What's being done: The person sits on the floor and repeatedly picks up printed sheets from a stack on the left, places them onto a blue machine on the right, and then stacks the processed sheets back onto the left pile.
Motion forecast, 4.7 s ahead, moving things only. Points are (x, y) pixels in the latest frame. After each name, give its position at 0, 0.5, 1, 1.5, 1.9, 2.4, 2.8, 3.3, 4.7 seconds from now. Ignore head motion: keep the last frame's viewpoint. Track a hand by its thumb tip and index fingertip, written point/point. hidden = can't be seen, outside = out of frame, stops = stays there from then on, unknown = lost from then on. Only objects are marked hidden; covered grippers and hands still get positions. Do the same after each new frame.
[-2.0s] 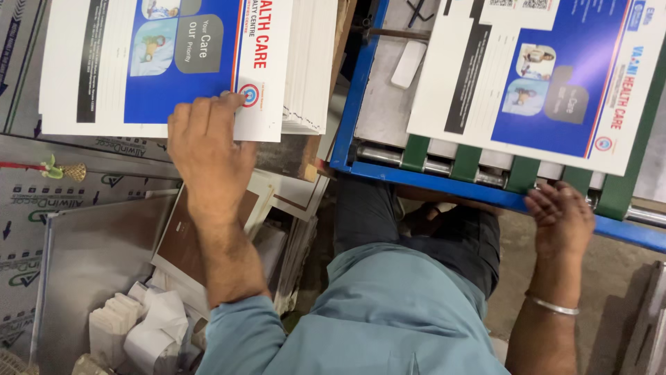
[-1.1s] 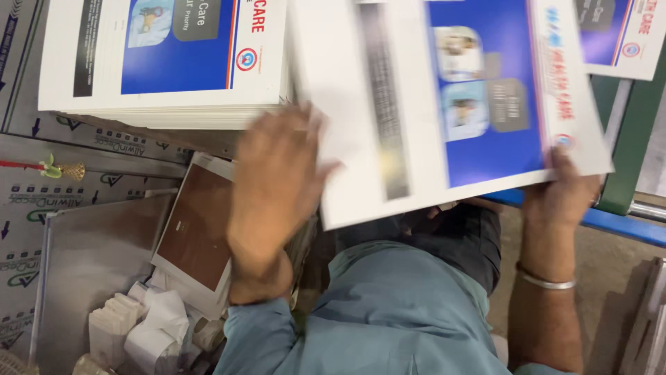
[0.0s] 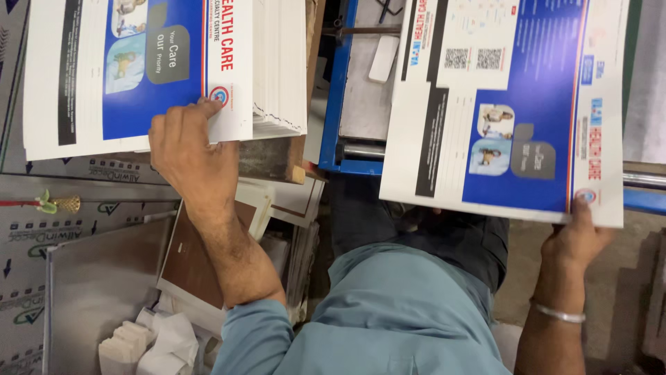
printed health care sheet: (508, 94) (516, 71) (497, 20) (497, 20) (497, 20) hidden hidden hidden hidden
printed health care sheet: (140, 65) (154, 49) (188, 37) (242, 35) (382, 1) (518, 94) (507, 108) (505, 62) outside
printed health care sheet: hidden hidden hidden hidden hidden (124, 46) (115, 86) (112, 90) (479, 53)
left hand: (225, 114)/(213, 103) (228, 117)/(219, 107) (197, 106)/(185, 97) (244, 108)/(237, 82) (359, 195)/(357, 149) (201, 147)/(195, 117) (201, 142)/(203, 127) (201, 141)/(199, 123) (218, 129)/(180, 94)
right hand: (579, 196)/(594, 184) (580, 144)/(576, 138) (536, 218)/(529, 210) (497, 174)/(487, 158) (440, 122)/(440, 109) (590, 182)/(607, 169) (579, 218)/(594, 198) (581, 145)/(582, 133) (577, 134)/(595, 114)

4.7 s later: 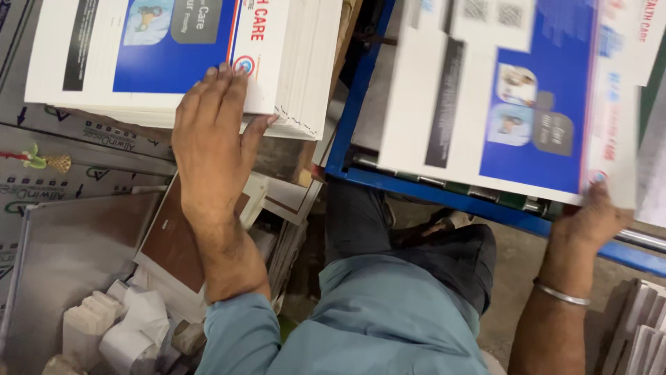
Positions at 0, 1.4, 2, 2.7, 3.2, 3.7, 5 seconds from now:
printed health care sheet: (515, 83) (534, 90) (543, 59) (543, 59) hidden hidden hidden
printed health care sheet: (156, 47) (175, 52) (186, 65) (501, 84) (527, 127) (525, 112) (581, 53)
printed health care sheet: hidden hidden hidden (156, 57) (174, 58) (177, 54) (336, 72)
left hand: (267, 113)/(240, 72) (252, 125)/(247, 105) (271, 131)/(264, 95) (277, 123)/(252, 75) (247, 120)/(251, 100) (245, 125)/(250, 100) (434, 220)/(436, 163)
right hand: (598, 176)/(618, 160) (604, 199)/(594, 193) (501, 182)/(489, 160) (587, 171)/(607, 158) (598, 247)/(614, 230) (595, 229)/(606, 213) (466, 151)/(461, 132)

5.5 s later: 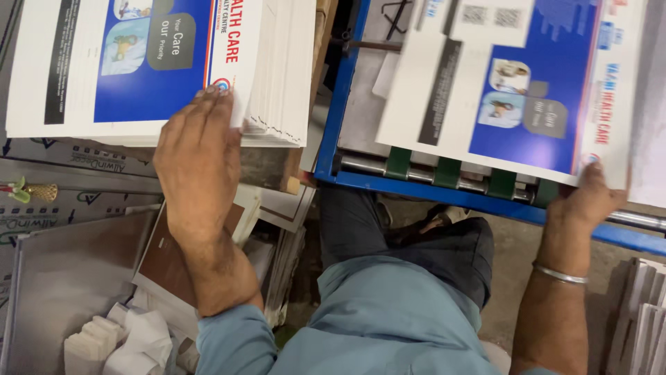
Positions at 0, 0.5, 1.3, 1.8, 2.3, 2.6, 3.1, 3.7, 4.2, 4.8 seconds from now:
printed health care sheet: (515, 73) (488, 114) (503, 88) (507, 64) (507, 64) (507, 64) hidden hidden hidden hidden
printed health care sheet: (130, 60) (133, 74) (136, 79) (125, 86) (263, 101) (410, 96) (513, 99) (503, 108) (512, 81) (495, 51)
printed health care sheet: hidden hidden hidden hidden (54, 82) (54, 82) (140, 80) (140, 76) (141, 80) (137, 88)
left hand: (235, 128)/(226, 97) (233, 136)/(222, 105) (233, 131)/(228, 116) (207, 151)/(208, 111) (421, 221)/(417, 168) (316, 185)/(298, 139) (243, 128)/(234, 99) (242, 127)/(229, 110) (245, 128)/(228, 115) (229, 135)/(219, 86)
right hand: (594, 158)/(608, 144) (572, 233)/(583, 217) (586, 180)/(592, 166) (551, 188)/(550, 181) (438, 164)/(429, 141) (534, 153)/(543, 132) (601, 207)/(618, 195) (579, 225)/(590, 211) (591, 171)/(593, 161) (499, 161)/(490, 141)

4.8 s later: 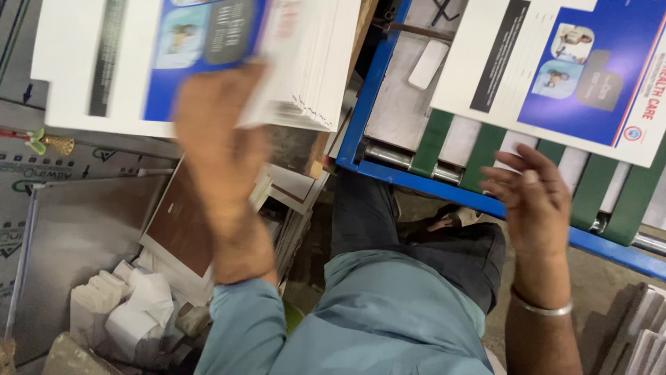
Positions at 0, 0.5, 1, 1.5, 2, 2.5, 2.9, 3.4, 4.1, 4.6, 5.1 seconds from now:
printed health care sheet: (172, 60) (398, 89) (550, 83) (541, 73) (556, 48) (554, 25) (554, 25) (554, 25) hidden hidden hidden
printed health care sheet: hidden (129, 45) (184, 22) outside outside (186, 10) (172, 29) (340, 68) (552, 84) (534, 111) (543, 77)
printed health care sheet: hidden hidden hidden hidden hidden hidden hidden (95, 42) (183, 38) (184, 29) (181, 29)
left hand: (262, 118)/(259, 66) (373, 200)/(369, 142) (275, 93)/(261, 63) (267, 82)/(263, 60) (263, 84)/(263, 67) (256, 99)/(255, 69) (236, 126)/(240, 81) (426, 186)/(429, 141) (263, 104)/(257, 82) (249, 114)/(253, 86) (248, 107)/(252, 88)
right hand: (526, 170)/(518, 148) (541, 143)/(546, 116) (630, 215)/(640, 200) (600, 242)/(617, 230) (639, 181)/(638, 167) (614, 196)/(611, 194) (559, 189)/(556, 181) (465, 149)/(459, 122) (619, 191)/(639, 192) (583, 225)/(603, 211) (596, 175)/(596, 168)

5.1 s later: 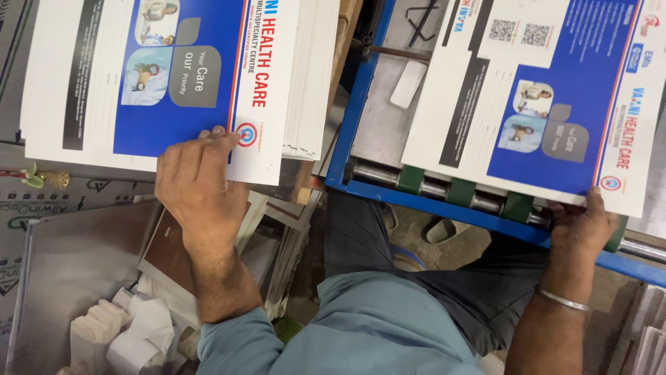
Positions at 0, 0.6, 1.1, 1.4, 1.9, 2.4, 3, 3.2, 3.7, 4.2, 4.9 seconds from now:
printed health care sheet: (536, 89) (548, 62) (548, 62) hidden hidden hidden hidden hidden hidden hidden hidden
printed health care sheet: (158, 78) (202, 90) (453, 107) (548, 94) (527, 123) (522, 115) (547, 66) stops
printed health care sheet: hidden (27, 84) (27, 84) (148, 79) (158, 83) (164, 79) (151, 86) (146, 86) (316, 108) (549, 78) (527, 136)
printed health care sheet: hidden hidden hidden hidden hidden hidden hidden hidden (99, 89) (192, 82) (179, 76)
left hand: (231, 151)/(233, 135) (286, 180)/(287, 147) (332, 219)/(323, 179) (239, 150)/(238, 122) (242, 149)/(235, 122) (260, 148)/(242, 127) (246, 158)/(240, 130) (217, 166)/(219, 125) (412, 255)/(410, 196) (256, 156)/(248, 115) (261, 145)/(232, 118)
right hand: (593, 188)/(593, 180) (484, 199)/(473, 172) (554, 179)/(569, 155) (614, 196)/(635, 194) (587, 233)/(607, 222) (588, 225)/(607, 209) (601, 195)/(593, 190) (562, 196)/(555, 185) (463, 163)/(474, 135) (621, 185)/(641, 176) (579, 256)/(600, 246)

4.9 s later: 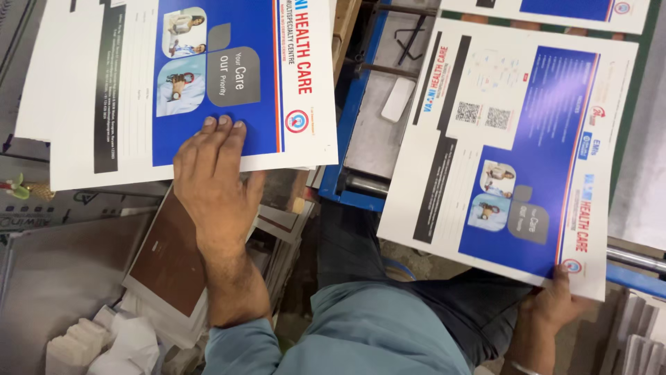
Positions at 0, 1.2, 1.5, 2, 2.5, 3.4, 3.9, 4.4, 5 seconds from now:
printed health care sheet: (510, 151) (576, 85) (576, 85) (576, 85) (576, 85) hidden hidden hidden hidden
printed health care sheet: (193, 83) (297, 118) (410, 127) (548, 90) (516, 134) (537, 100) (546, 163) stops
printed health care sheet: hidden (64, 62) (64, 62) (161, 72) (151, 67) (158, 59) (165, 74) (440, 102) (522, 121)
left hand: (267, 153)/(240, 125) (366, 210)/(375, 166) (357, 246)/(347, 193) (271, 153)/(259, 111) (252, 127)/(243, 94) (261, 128)/(249, 97) (236, 86)/(230, 46) (382, 192)/(357, 135) (271, 120)/(257, 91)
right hand: (560, 264)/(579, 255) (450, 221)/(433, 185) (503, 176)/(522, 153) (597, 189)/(617, 183) (552, 235)/(571, 223) (557, 193)/(551, 186) (518, 198)/(510, 184) (531, 161)/(538, 139) (570, 214)/(586, 201)

